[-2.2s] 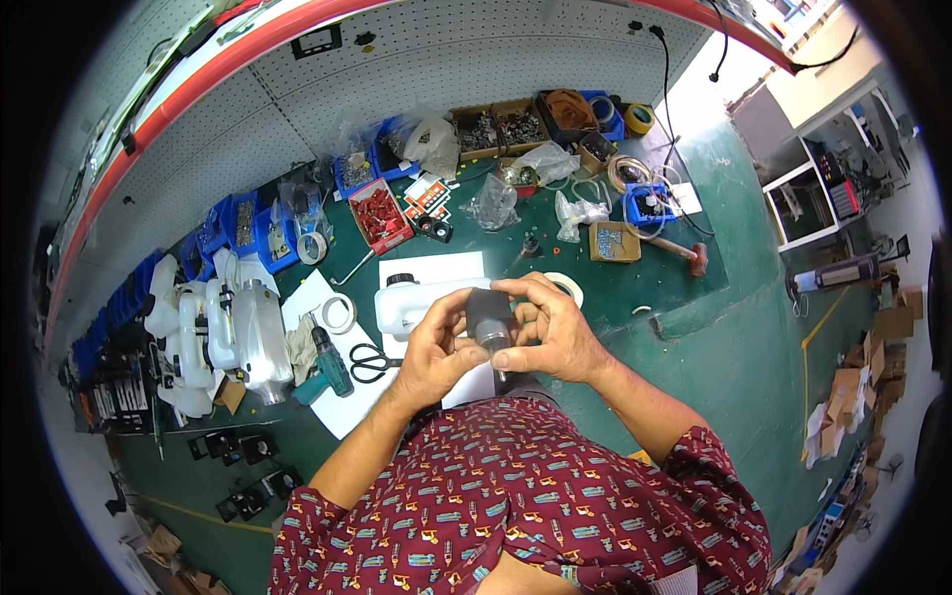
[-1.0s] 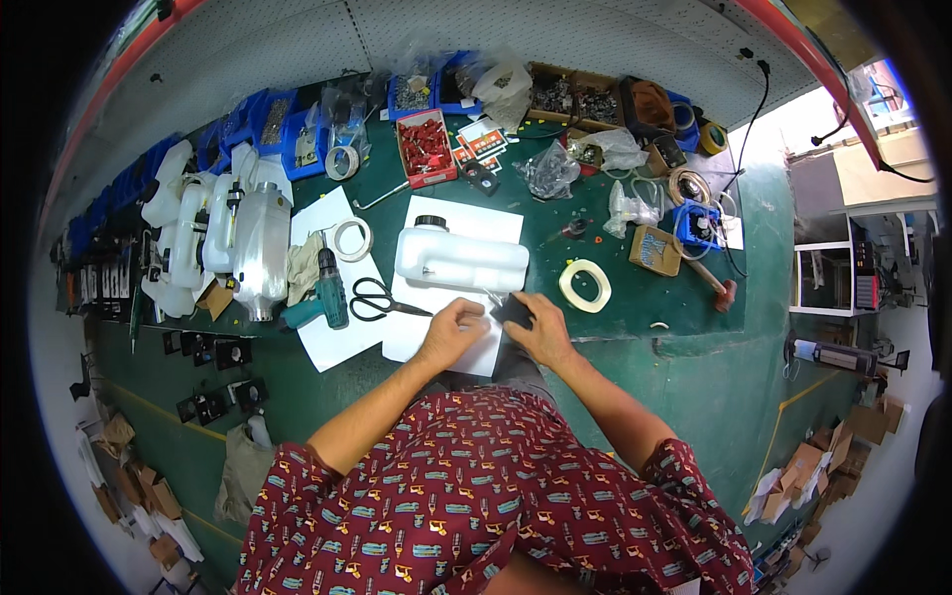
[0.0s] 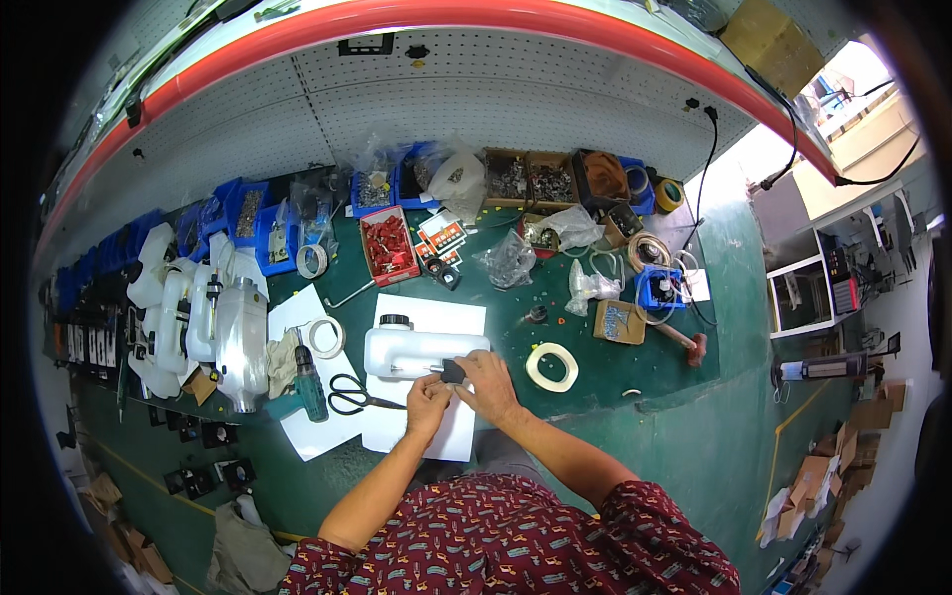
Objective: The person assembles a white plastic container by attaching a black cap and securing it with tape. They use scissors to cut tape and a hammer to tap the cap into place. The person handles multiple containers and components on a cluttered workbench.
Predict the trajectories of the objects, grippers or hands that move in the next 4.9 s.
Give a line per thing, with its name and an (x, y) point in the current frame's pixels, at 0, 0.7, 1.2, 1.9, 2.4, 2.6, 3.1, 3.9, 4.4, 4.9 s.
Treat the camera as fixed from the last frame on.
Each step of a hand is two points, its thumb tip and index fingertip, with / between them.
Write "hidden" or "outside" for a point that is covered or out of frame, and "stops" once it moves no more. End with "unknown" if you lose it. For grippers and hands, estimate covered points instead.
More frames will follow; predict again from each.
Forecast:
short clear tube: hidden hidden hidden (489, 331) (445, 379) (454, 374) (560, 373) (544, 332) (536, 331) (528, 338)
small glue bottle: (537, 314) (537, 314) (537, 314) (537, 314) (537, 314) (537, 314) (532, 318) (516, 338) (503, 343) (495, 335)
left hand: (451, 387)/(441, 377) (434, 400)/(426, 394) (427, 414)/(424, 412) (438, 395)/(442, 394) (416, 396)/(416, 393) (425, 387)/(428, 384) (526, 335)/(523, 303) (509, 358)/(509, 329) (496, 359)/(497, 330) (482, 352)/(493, 324)
right hand: (460, 389)/(459, 362) (539, 245)/(533, 239) (534, 239)/(531, 235) (493, 321)/(488, 321) (445, 374)/(443, 375) (455, 371)/(452, 370) (566, 372)/(561, 370) (554, 333)/(543, 331) (545, 334)/(533, 332) (537, 339)/(526, 336)

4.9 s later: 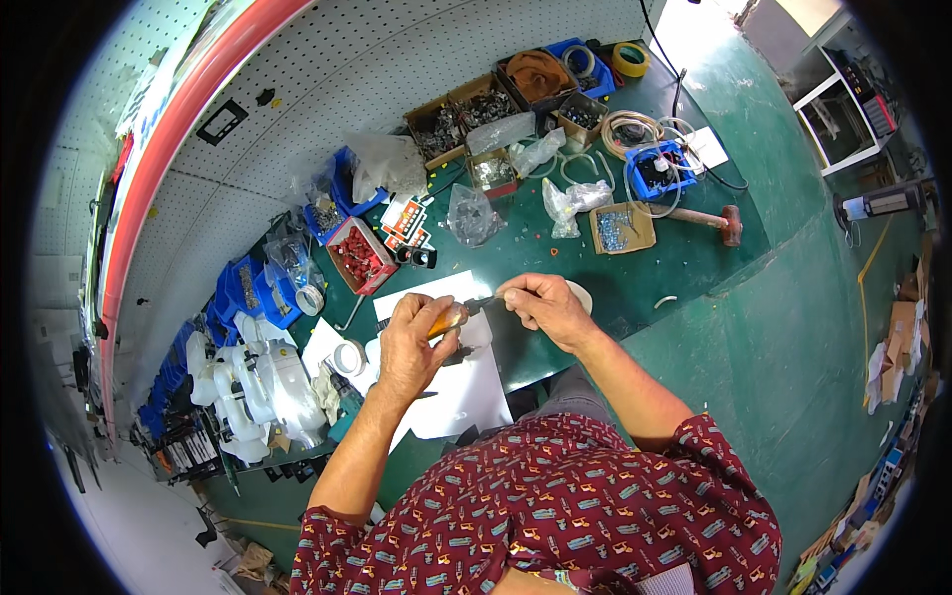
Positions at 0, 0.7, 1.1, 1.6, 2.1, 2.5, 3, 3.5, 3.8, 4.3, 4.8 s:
small black pump with nozzle: hidden hidden hidden (454, 349) (452, 350) (523, 358) (519, 358) stops
short clear tube: (498, 297) (527, 277) (561, 300) (536, 296) (542, 290) (537, 302) (455, 356) (427, 360) stops
small glue bottle: (449, 317) (473, 291) (494, 265) stops
left hand: (451, 334)/(448, 303) (479, 305)/(474, 284) (496, 274)/(487, 253) (455, 349)/(435, 358) (462, 344)/(438, 351) (537, 368)/(519, 348) (400, 360)/(391, 345) (400, 326)/(390, 315) (400, 326)/(389, 315) unknown
right hand: (506, 296)/(497, 295) (534, 279)/(525, 280) (570, 297)/(562, 299) (541, 294)/(533, 296) (549, 284)/(542, 288) (543, 298)/(538, 300) (463, 352)/(461, 351) (431, 356)/(432, 357) stops

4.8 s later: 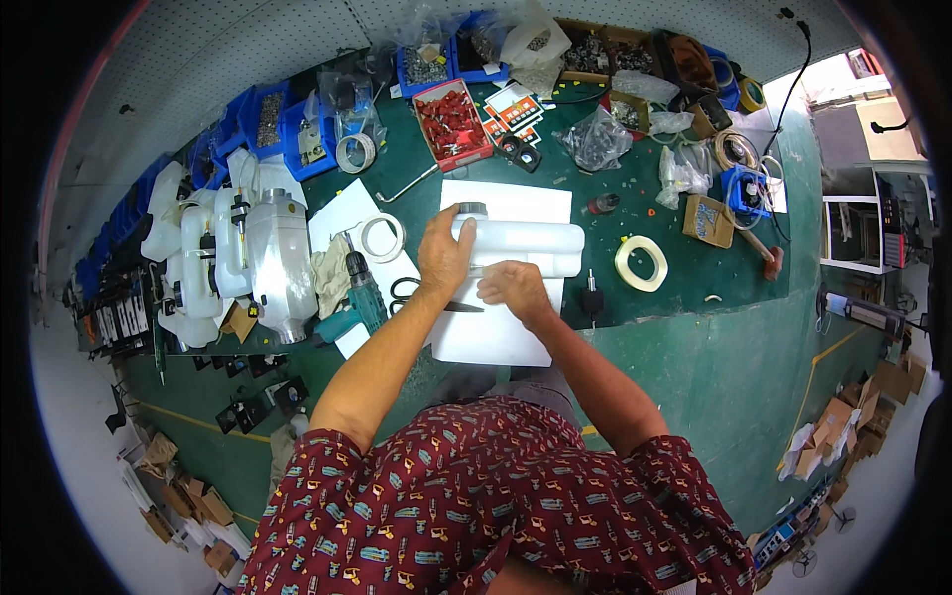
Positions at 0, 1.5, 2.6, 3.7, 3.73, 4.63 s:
left hand: (471, 223)/(455, 207) (473, 228)/(456, 208) (470, 224)/(454, 208) (464, 230)/(448, 213) (465, 229)/(449, 212) (492, 271)/(495, 277)
right hand: (488, 271)/(482, 274) (492, 271)/(486, 274) (491, 271)/(491, 268) (481, 276)/(481, 280) (481, 275)/(480, 279) (579, 295)/(600, 280)

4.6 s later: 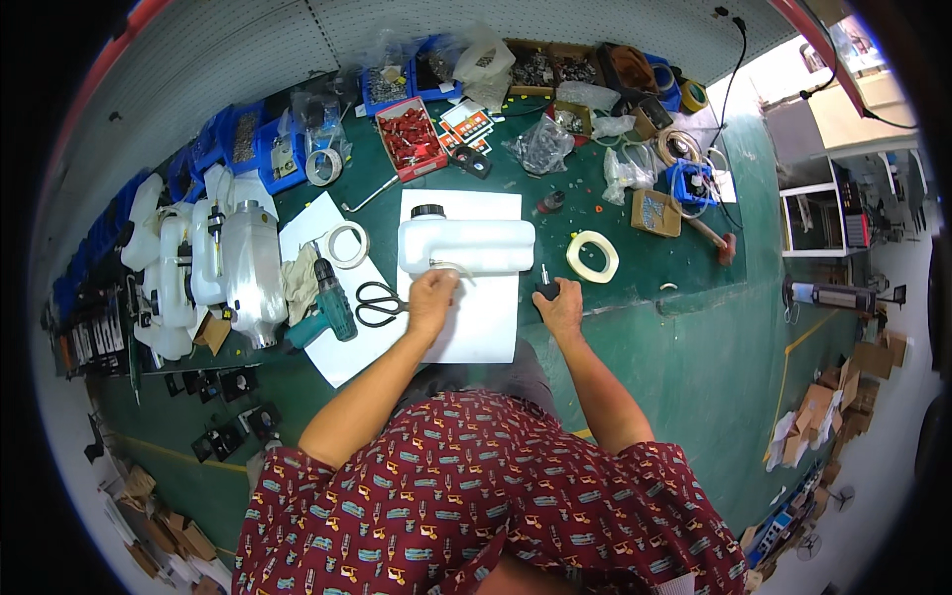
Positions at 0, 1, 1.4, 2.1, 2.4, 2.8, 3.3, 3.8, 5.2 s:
small black pump with nozzle: (549, 292) (499, 262) (499, 259) (503, 254) (502, 253) (501, 255) (493, 258) (495, 262) hidden
black scissors: (388, 305) (388, 305) (388, 305) (388, 305) (388, 305) (388, 305) (395, 308) (447, 336) (476, 298)
left hand: (449, 271)/(453, 277) (471, 261)/(476, 268) (472, 265)/(478, 272) (470, 266)/(476, 274) (471, 264)/(478, 273) (437, 301)/(437, 298) (380, 319)/(377, 306) (459, 362)/(455, 354) (491, 318)/(493, 305)
right hand: (536, 295)/(556, 279) (502, 271)/(490, 244) (504, 276)/(494, 239) (508, 272)/(503, 240) (508, 270)/(502, 237) (508, 272)/(501, 233) (485, 281)/(491, 262) (487, 270)/(487, 262) (490, 266)/(491, 262)

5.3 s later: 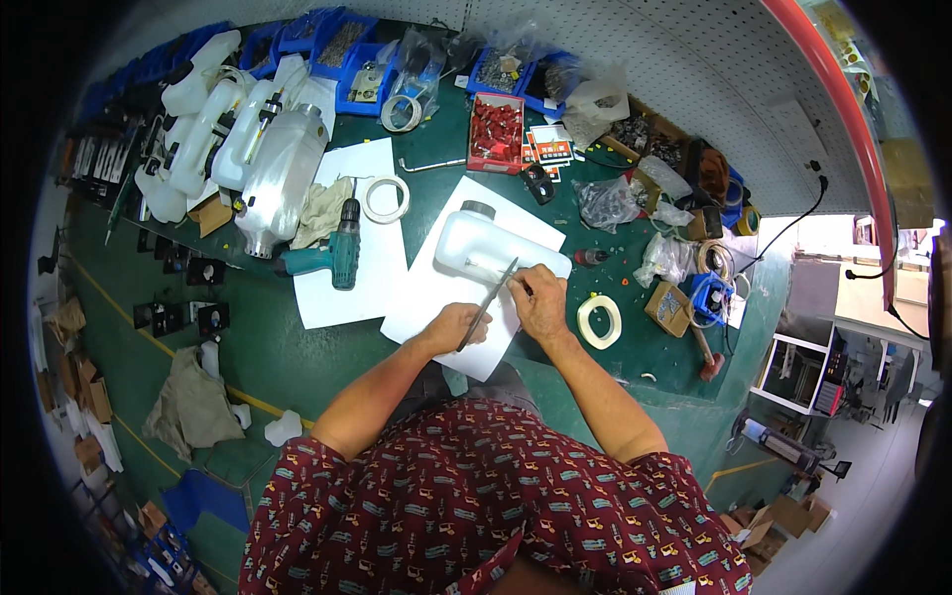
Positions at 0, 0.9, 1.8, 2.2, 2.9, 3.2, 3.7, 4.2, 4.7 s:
small black pump with nozzle: hidden (529, 316) (552, 319) (549, 317) (556, 328) (568, 327) stops
black scissors: (485, 309) (398, 266) (401, 273) stops
white double-sided tape roll: (385, 198) (385, 198) (385, 198) (385, 198) (385, 198) (385, 198) (385, 198) (399, 226) (402, 261)
left hand: (483, 334)/(487, 323) (392, 285)/(384, 278) (494, 306)/(498, 277) (498, 310)/(503, 270) (498, 322)/(506, 293) (500, 331)/(502, 321) (394, 250)/(393, 234) (410, 251)/(404, 241) (411, 295)/(411, 273)
right hand: (513, 288)/(516, 283) (522, 324)/(539, 302) (547, 322)/(554, 316) (544, 320)/(556, 315) (543, 333)/(561, 321) (563, 329)/(573, 323) (569, 327)/(577, 318) (459, 275)/(465, 252) (432, 279)/(438, 256)

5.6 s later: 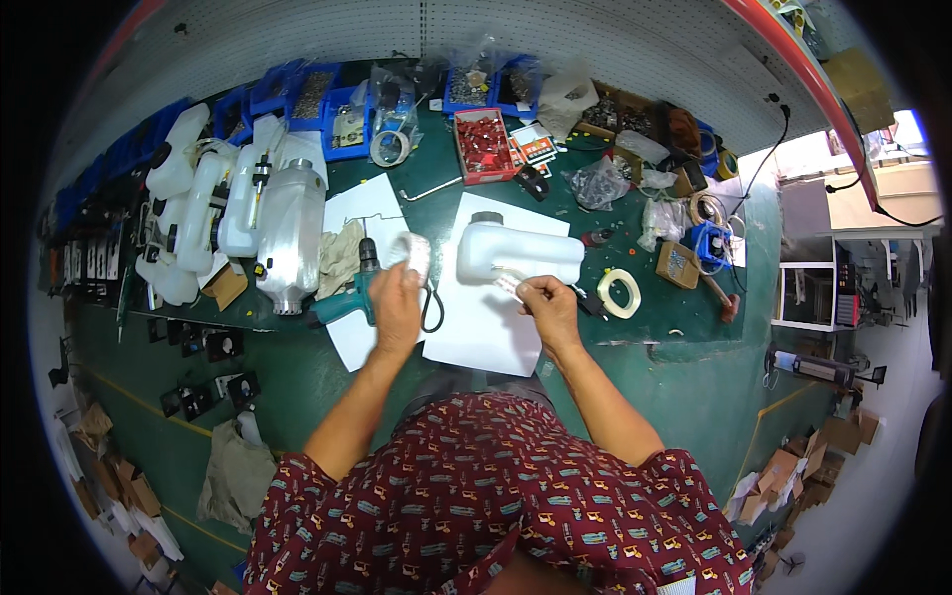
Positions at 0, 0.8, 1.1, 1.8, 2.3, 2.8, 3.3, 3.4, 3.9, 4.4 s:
white double-sided tape roll: (409, 259) (412, 238) stops
strip of white tape: (509, 284) (537, 303) (550, 297) (562, 305) (560, 308) (560, 304) (538, 274) stops
left hand: (418, 277)/(417, 272) (531, 312)/(530, 310) (544, 302)/(542, 300) (554, 304)/(558, 308) (562, 315)/(557, 313) (556, 309)/(559, 316) (536, 277)/(537, 283) (537, 276)/(538, 283) stops
right hand: (516, 291)/(515, 291) (556, 295)/(549, 278) (563, 298)/(559, 295) (573, 311)/(572, 301) (566, 309)/(565, 302) (563, 305)/(558, 290) (558, 266)/(558, 230) (553, 268)/(552, 232) (542, 270)/(545, 233) (540, 269)/(544, 233)

